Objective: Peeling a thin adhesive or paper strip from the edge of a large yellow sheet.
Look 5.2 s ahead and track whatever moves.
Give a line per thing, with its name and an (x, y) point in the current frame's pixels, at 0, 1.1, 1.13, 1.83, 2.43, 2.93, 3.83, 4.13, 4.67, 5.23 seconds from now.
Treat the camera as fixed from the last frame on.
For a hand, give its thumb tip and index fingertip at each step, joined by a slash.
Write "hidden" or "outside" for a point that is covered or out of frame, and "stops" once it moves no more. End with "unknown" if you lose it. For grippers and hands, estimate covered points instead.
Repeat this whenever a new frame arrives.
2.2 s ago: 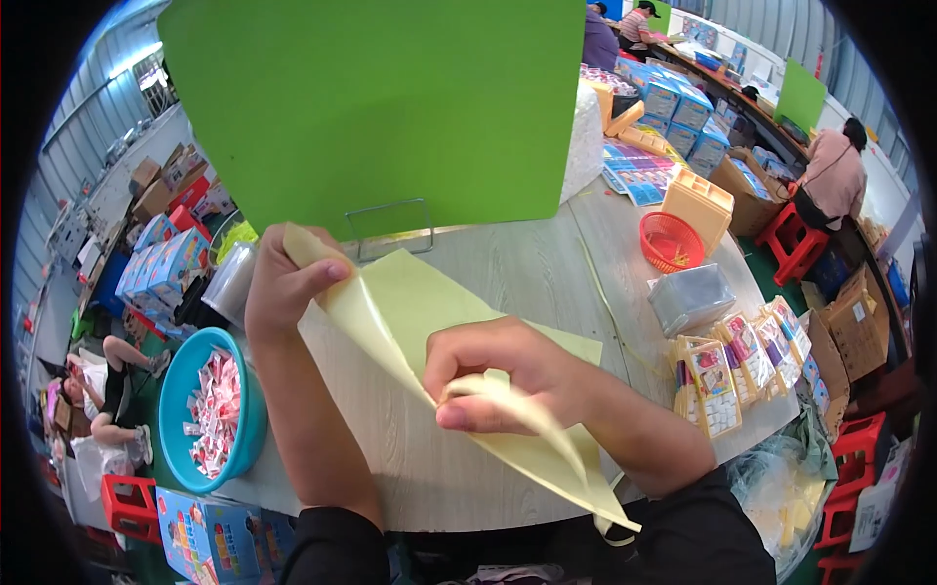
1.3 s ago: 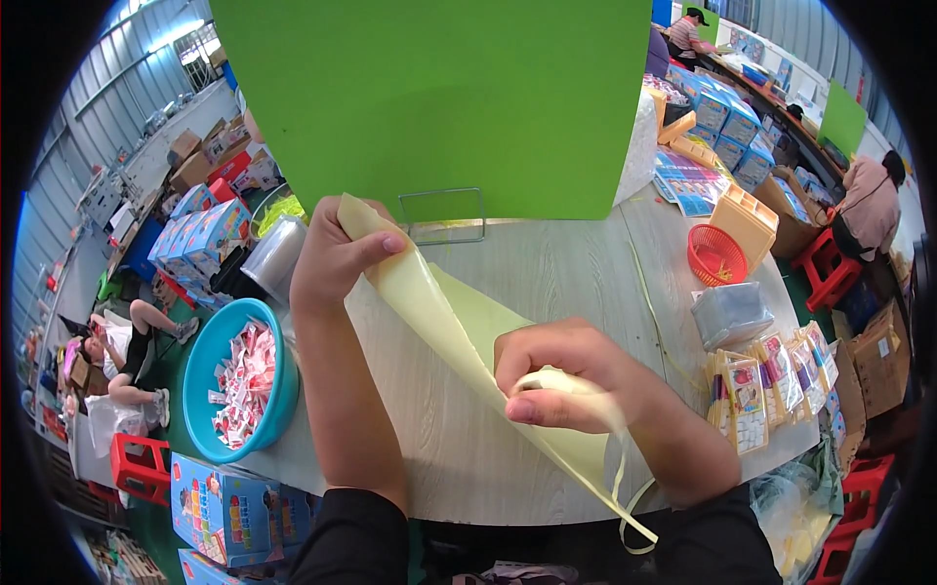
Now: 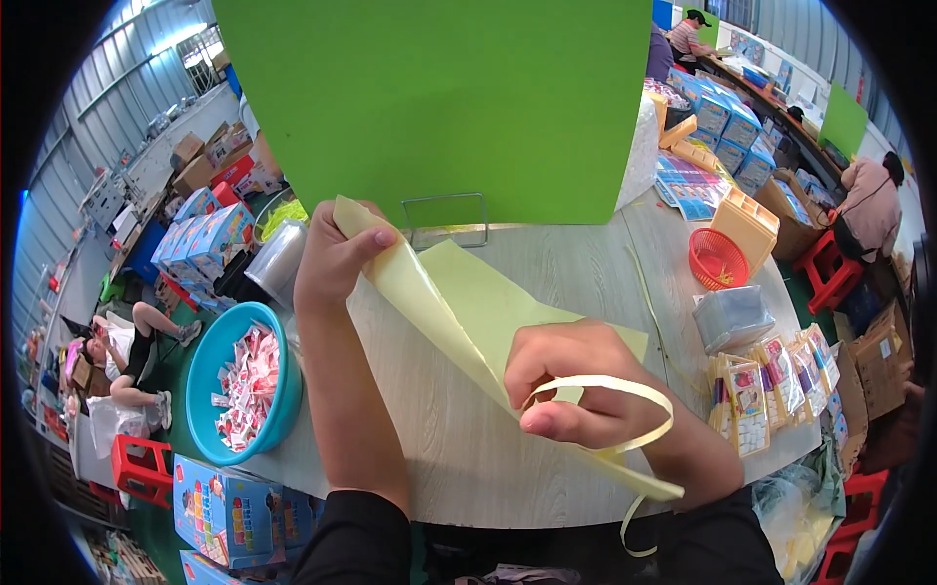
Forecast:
large pale yellow sheet: (471, 329) (543, 391) (548, 391) (550, 400) (556, 396) (540, 403) (552, 397) (542, 387) (531, 381) (520, 367)
thin pale yellow paper strip: (637, 389) (544, 384) (547, 372) (544, 349) (569, 363) (592, 338) (623, 338) (606, 363) (593, 374) (614, 391)
left hand: (391, 237)/(385, 240) (517, 252)/(499, 218) (538, 257)/(518, 235) (553, 250)/(525, 258) (522, 344)/(497, 306) (526, 376)/(501, 336) (512, 381)/(497, 340) (513, 364)/(488, 331) (509, 369)/(484, 332) (499, 358)/(470, 323)
right hand: (507, 426)/(529, 403) (531, 348)/(539, 358) (536, 340)/(541, 351) (547, 312)/(543, 322) (551, 328)/(555, 329) (536, 334)/(542, 346) (549, 350)/(540, 347) (550, 348)/(541, 342) (541, 359)/(540, 366) (544, 361)/(538, 371)

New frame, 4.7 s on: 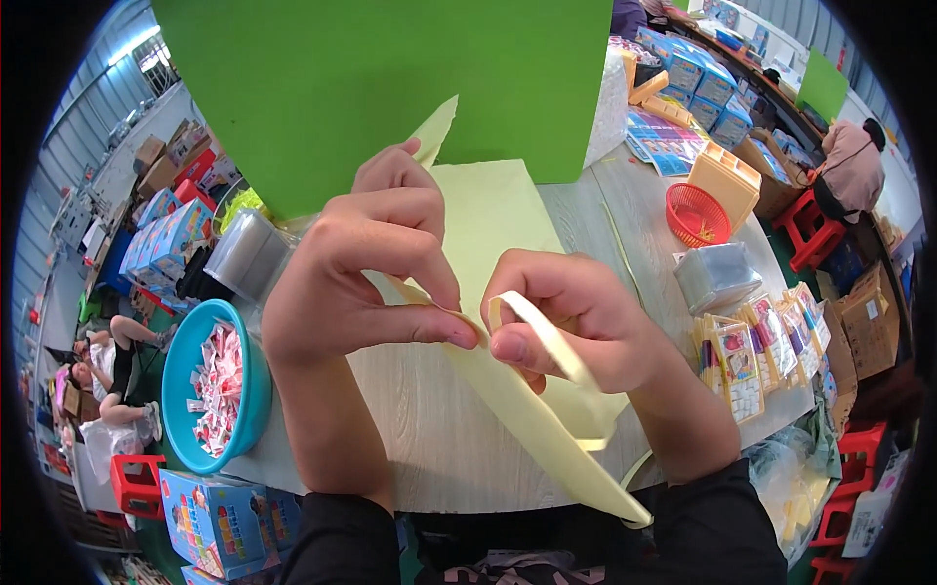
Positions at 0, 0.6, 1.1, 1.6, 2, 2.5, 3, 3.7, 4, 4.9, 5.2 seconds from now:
large pale yellow sheet: (490, 366) (476, 350) (528, 378) (533, 382) (519, 387) (516, 407) (505, 409) (485, 373) (474, 377) (503, 333) (496, 337)
thin pale yellow paper strip: (564, 354) (590, 373) (599, 341) (593, 327) (572, 354) (592, 348) (628, 332) (635, 355) (636, 341) (641, 252) (641, 284)
left hand: (465, 352)/(432, 311) (453, 340)/(416, 302) (491, 364)/(463, 268) (495, 351)/(450, 291) (479, 369)/(435, 308) (470, 392)/(434, 318) (450, 404)/(410, 325) (443, 381)/(406, 307) (436, 384)/(398, 306) (445, 306)/(420, 263) (441, 308)/(432, 272)
right hand: (499, 341)/(500, 347) (501, 344)/(498, 354) (506, 311)/(510, 325) (498, 303)/(495, 311) (505, 315)/(494, 322) (501, 330)/(491, 347) (508, 351)/(492, 359) (536, 338)/(533, 346) (510, 373)/(494, 382) (546, 263)/(545, 289) (535, 292)/(534, 341)

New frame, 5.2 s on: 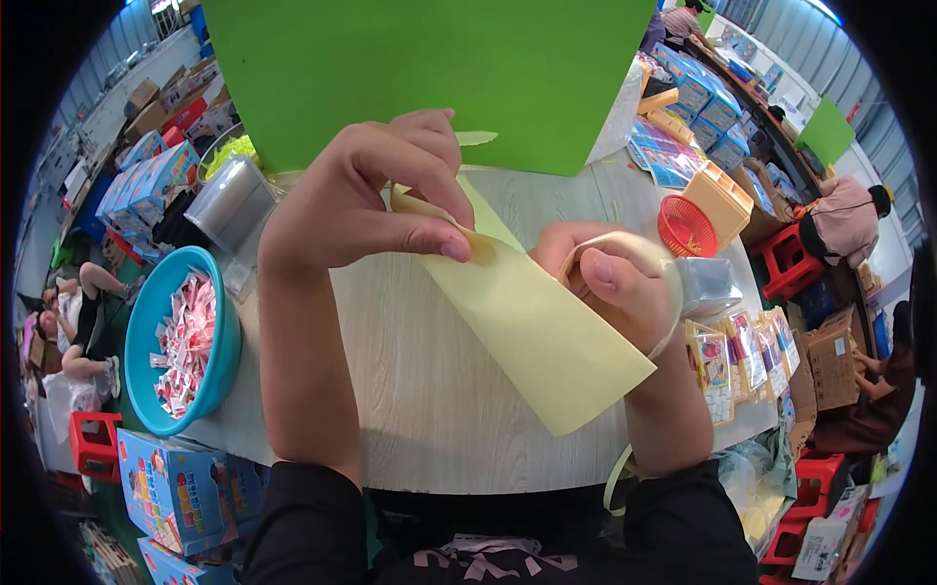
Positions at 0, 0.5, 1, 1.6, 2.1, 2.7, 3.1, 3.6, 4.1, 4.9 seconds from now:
large pale yellow sheet: (512, 307) (513, 312) (490, 310) (496, 292) (534, 322) (537, 348) (527, 366) (505, 371) (487, 361) (487, 374)
thin pale yellow paper strip: (668, 271) (676, 289) (629, 318) (467, 354) (569, 301) (595, 332) (648, 344) (671, 321) (553, 348) (669, 356)
left hand: (460, 270)/(455, 232) (447, 270)/(435, 236) (442, 270)/(427, 233) (467, 268)/(473, 224) (543, 290)/(499, 240) (531, 332)/(501, 283) (524, 367)/(498, 304) (513, 370)/(482, 304) (500, 351)/(467, 296) (513, 379)/(523, 323)
right hand: (569, 264)/(555, 313) (593, 262)/(574, 279) (564, 324)/(540, 335) (526, 316)/(533, 324) (566, 251)/(552, 264) (565, 291)/(558, 292) (582, 299)/(560, 296) (567, 343)/(545, 343) (548, 324)/(540, 332) (587, 340)/(572, 328)

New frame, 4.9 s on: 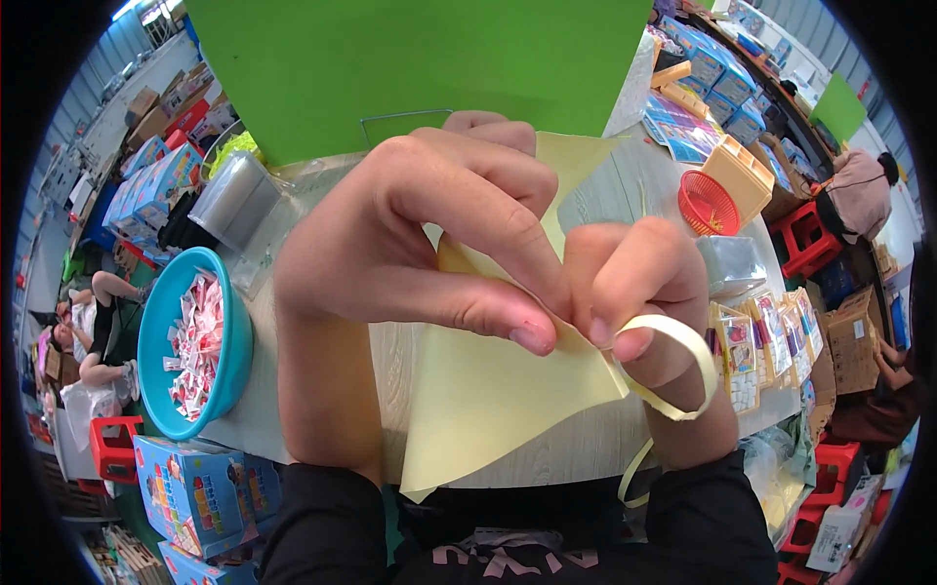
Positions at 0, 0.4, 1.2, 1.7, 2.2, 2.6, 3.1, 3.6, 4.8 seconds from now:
large pale yellow sheet: (498, 380) (471, 356) (491, 375) (497, 365) (509, 346) (554, 312) (592, 318) (617, 298) (609, 325)
thin pale yellow paper strip: (703, 358) (676, 360) (698, 338) (718, 327) (707, 256) (724, 283) (640, 306) (674, 263) (687, 302)
left hand: (527, 385)/(538, 319) (515, 343)/(504, 289) (499, 365)/(538, 311) (533, 347)/(560, 309) (537, 307)/(550, 259) (541, 272)/(533, 225) (574, 261)/(565, 227) (625, 205)/(615, 221) (649, 244)/(617, 242)
right hand: (611, 340)/(593, 326) (628, 332)/(579, 320) (595, 346)/(595, 323) (643, 350)/(617, 309) (673, 275)/(603, 241) (668, 243)/(624, 223) (639, 229)/(622, 224) (668, 191)/(640, 195) (672, 244)/(674, 215)

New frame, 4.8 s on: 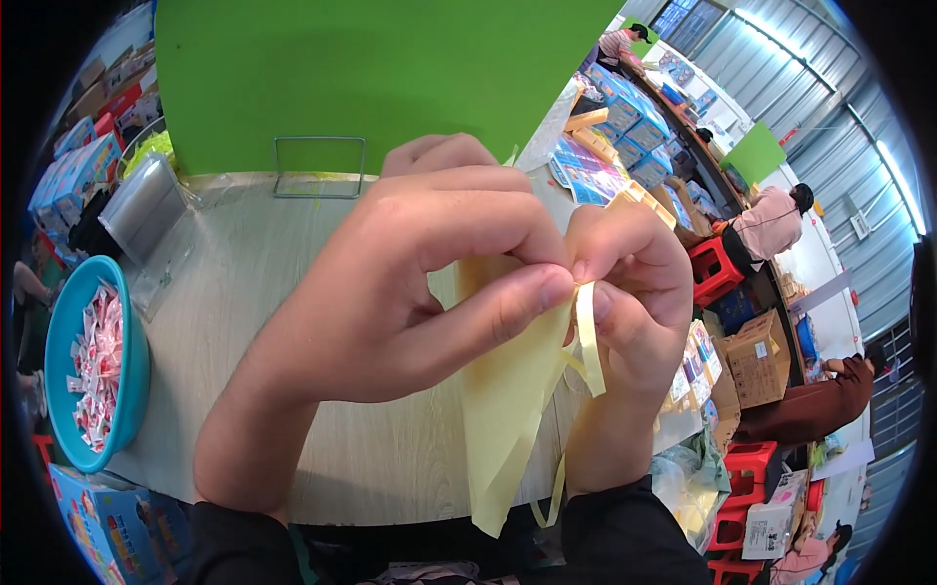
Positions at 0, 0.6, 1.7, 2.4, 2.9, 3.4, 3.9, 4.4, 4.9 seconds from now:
large pale yellow sheet: (512, 373) (509, 391) (507, 416) (528, 441) (534, 432) (512, 433) (541, 419) (531, 408) (506, 371)
thin pale yellow paper strip: (590, 351) (565, 363) (565, 368) (580, 392) (586, 383) (566, 390) (579, 410) (549, 373) (553, 324)
left hand: (555, 298)/(522, 293) (556, 305)/(515, 297) (559, 320)/(492, 302) (578, 355)/(513, 327) (578, 325)/(509, 311) (587, 329)/(511, 307) (601, 330)/(519, 315) (575, 283)/(508, 279) (525, 290)/(495, 266)
right hand: (577, 297)/(581, 269) (558, 314)/(587, 280) (588, 359)/(575, 319) (578, 379)/(581, 331) (552, 331)/(583, 302) (554, 347)/(580, 318) (564, 373)/(588, 330) (582, 367)/(571, 323) (584, 296)/(557, 282)

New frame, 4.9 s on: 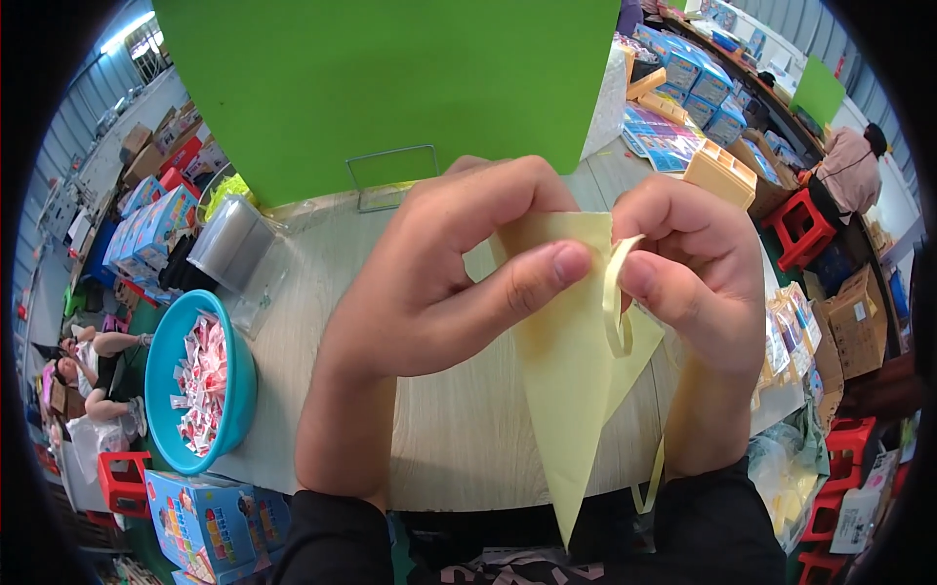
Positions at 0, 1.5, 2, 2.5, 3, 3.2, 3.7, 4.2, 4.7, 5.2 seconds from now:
large pale yellow sheet: (571, 351) (554, 377) (564, 393) (547, 392) (548, 385) (547, 383) (524, 379) (536, 382) (537, 376) (543, 371)
thin pale yellow paper strip: (612, 300) (638, 347) (632, 382) (652, 354) (669, 393) (668, 411) (648, 415) (679, 430) (694, 410) (700, 442)
left hand: (580, 269)/(554, 250) (571, 330)/(529, 294) (543, 369)/(528, 335) (546, 354)/(525, 319) (549, 350)/(526, 304) (550, 353)/(527, 301) (539, 329)/(519, 284) (547, 331)/(527, 292) (539, 306)/(519, 266) (537, 302)/(512, 267)
right hand: (636, 269)/(614, 258) (613, 350)/(606, 302) (593, 376)/(594, 344) (598, 364)/(587, 313) (591, 334)/(593, 318) (579, 345)/(594, 323) (612, 356)/(599, 298) (586, 376)/(592, 345) (574, 362)/(590, 334) (575, 362)/(590, 347)

